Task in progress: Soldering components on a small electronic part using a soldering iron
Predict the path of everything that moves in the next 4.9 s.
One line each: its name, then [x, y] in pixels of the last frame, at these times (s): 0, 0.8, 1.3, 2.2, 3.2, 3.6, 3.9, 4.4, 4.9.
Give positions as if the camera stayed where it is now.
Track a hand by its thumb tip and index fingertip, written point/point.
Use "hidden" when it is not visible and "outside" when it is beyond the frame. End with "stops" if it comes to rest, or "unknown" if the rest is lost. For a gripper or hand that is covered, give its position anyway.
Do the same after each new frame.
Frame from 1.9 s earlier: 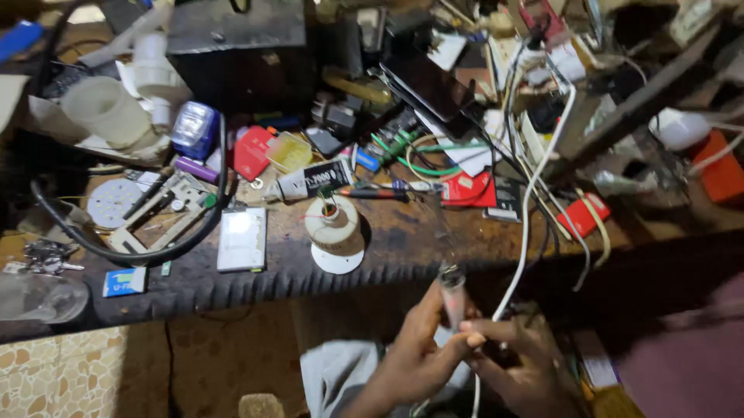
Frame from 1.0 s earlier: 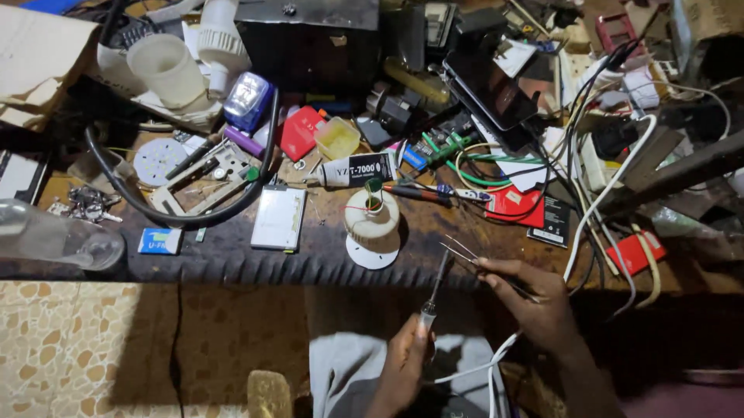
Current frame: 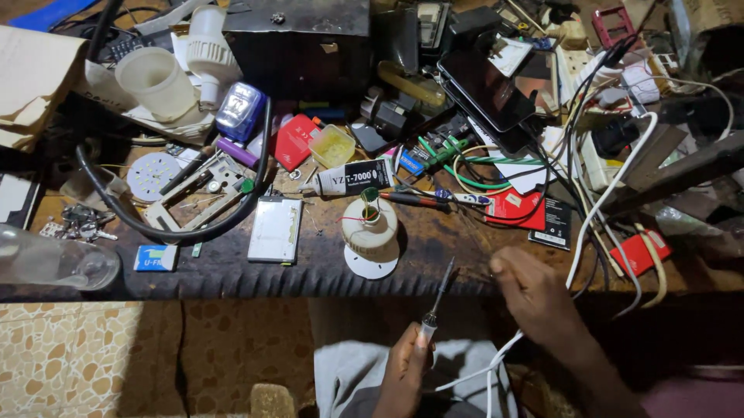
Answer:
soldering iron with translucent handle: [429, 320] [429, 323] [430, 318] [427, 323] [428, 329] [428, 326] [429, 331] [483, 288] [503, 258]
metal tweezers: [495, 275] [496, 248] [495, 260] [497, 258] [481, 279] [509, 243] [512, 237] [515, 252] [515, 252]
left hand: [423, 336]/[429, 356] [421, 337]/[426, 357] [425, 334]/[427, 355] [430, 345]/[428, 336] [437, 344]/[446, 346] [435, 341]/[434, 353] [431, 346]/[428, 366] [492, 324]/[509, 315] [517, 304]/[508, 294]
right hand: [496, 264]/[496, 278] [512, 254]/[496, 255] [493, 257]/[503, 271] [502, 258]/[492, 264] [484, 270]/[495, 282] [511, 240]/[513, 244] [518, 241]/[528, 232] outside [547, 289]/[530, 266]

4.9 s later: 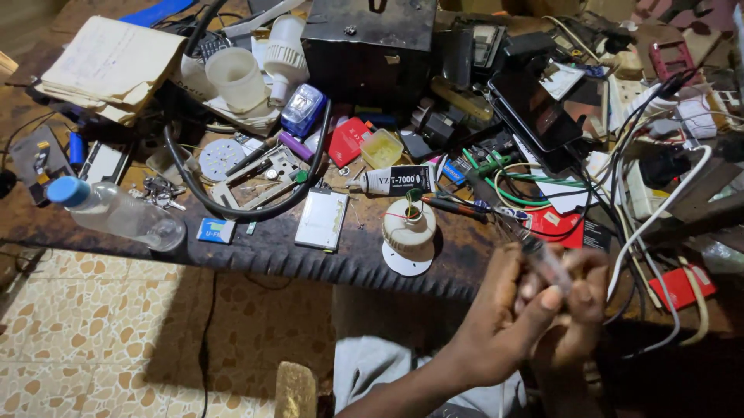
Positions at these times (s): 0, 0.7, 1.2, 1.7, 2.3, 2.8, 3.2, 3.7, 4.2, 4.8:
soldering iron with translucent handle: [539, 255] [448, 172] [451, 173] [457, 172] [490, 187] [524, 205] [525, 216] [522, 215] stops
white bulb housing with green circuit board: [409, 226] [414, 224] [416, 224] [422, 224] [428, 225] stops
left hand: [550, 293]/[541, 288] [422, 205]/[417, 204] [424, 201]/[420, 202] [428, 196]/[423, 199] [430, 195]/[426, 204] [434, 200]/[430, 202] stops
right hand: [580, 289]/[564, 270] [424, 199]/[434, 190] [428, 194]/[441, 184] [433, 194]/[449, 183] [491, 189]/[485, 186] [528, 218]/[534, 199] [527, 229]/[542, 212] stops

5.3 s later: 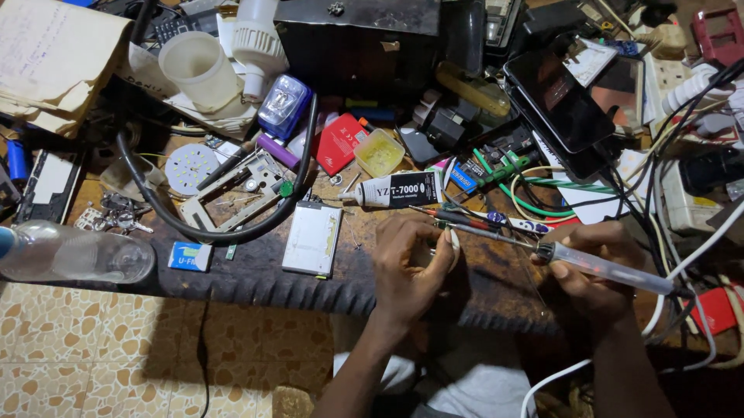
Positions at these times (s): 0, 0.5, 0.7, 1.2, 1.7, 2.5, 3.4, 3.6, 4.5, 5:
soldering iron with translucent handle: [550, 250] [548, 250] [547, 251] [545, 253] [548, 252] [546, 255] [573, 253] [602, 237] [621, 201] [613, 216]
right hand: [556, 264]/[570, 245] [551, 263]/[567, 246] [552, 263]/[569, 246] [551, 268]/[565, 251] [554, 265]/[570, 247] [551, 269]/[569, 251] [605, 261]/[586, 249] [594, 265]/[611, 252] [594, 256]/[620, 257] [611, 267]/[612, 241]

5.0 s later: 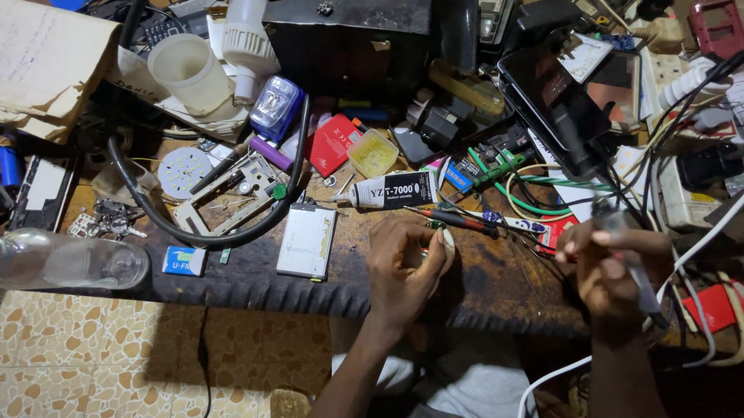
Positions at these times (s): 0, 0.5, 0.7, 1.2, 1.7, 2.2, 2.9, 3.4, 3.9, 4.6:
soldering iron with translucent handle: [607, 215] [569, 266] [558, 271] [545, 267] [544, 267] [545, 266] [545, 263] [548, 262] [561, 264] [557, 264]
right hand: [605, 267]/[606, 240] [587, 264]/[562, 265] [569, 279]/[576, 254] [552, 269]/[557, 251] [550, 274]/[556, 251] [563, 291]/[556, 252] [556, 271]/[557, 255] [559, 263]/[557, 250] [578, 266]/[571, 246] [573, 266]/[571, 248]

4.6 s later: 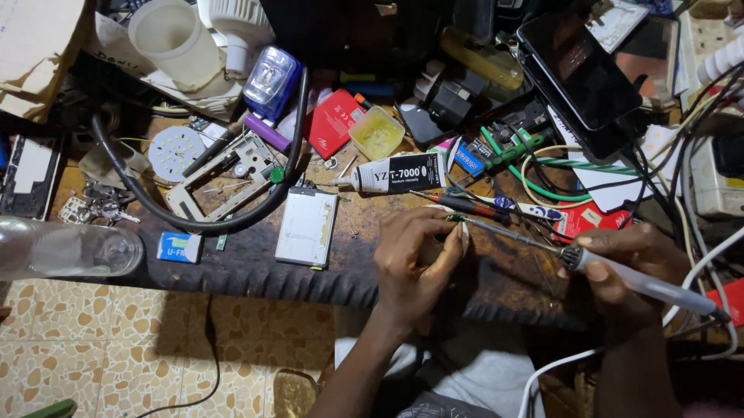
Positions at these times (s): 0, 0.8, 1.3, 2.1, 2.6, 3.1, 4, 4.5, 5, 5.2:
soldering iron with translucent handle: [575, 258] [574, 252] [574, 253] [584, 254] [609, 248] [584, 303] [551, 295] stops
left hand: [459, 228]/[452, 230] [459, 230]/[449, 234] [456, 227]/[448, 232] [459, 228]/[450, 229] [470, 234]/[465, 228] [476, 242]/[473, 233] [469, 236]/[470, 228] stops
right hand: [594, 260]/[592, 240] [600, 252]/[591, 238] [598, 252]/[590, 236] [603, 253]/[599, 240] [634, 261]/[636, 235] [596, 318]/[607, 291] [553, 309]/[571, 299] stops

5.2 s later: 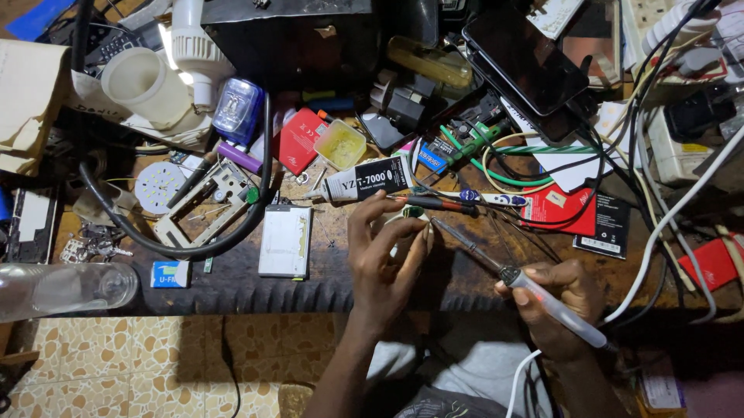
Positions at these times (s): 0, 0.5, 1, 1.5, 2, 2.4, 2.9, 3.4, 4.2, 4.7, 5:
left hand: [422, 232]/[422, 225] [423, 231]/[423, 227] [424, 232]/[424, 227] [423, 231]/[423, 227] [423, 232]/[423, 227] [423, 230]/[421, 225] [426, 232]/[424, 226] [425, 233]/[424, 226] [418, 231]/[413, 227] [404, 229]/[394, 236] [402, 228]/[396, 235]
right hand: [519, 291]/[534, 279] [520, 292]/[535, 280] [520, 292]/[535, 280] [520, 292]/[537, 280] [520, 294]/[535, 280] [528, 292]/[547, 282] [518, 292]/[536, 280] [518, 294]/[534, 283] [528, 291]/[546, 278] [528, 293]/[544, 280] [539, 293]/[555, 271]

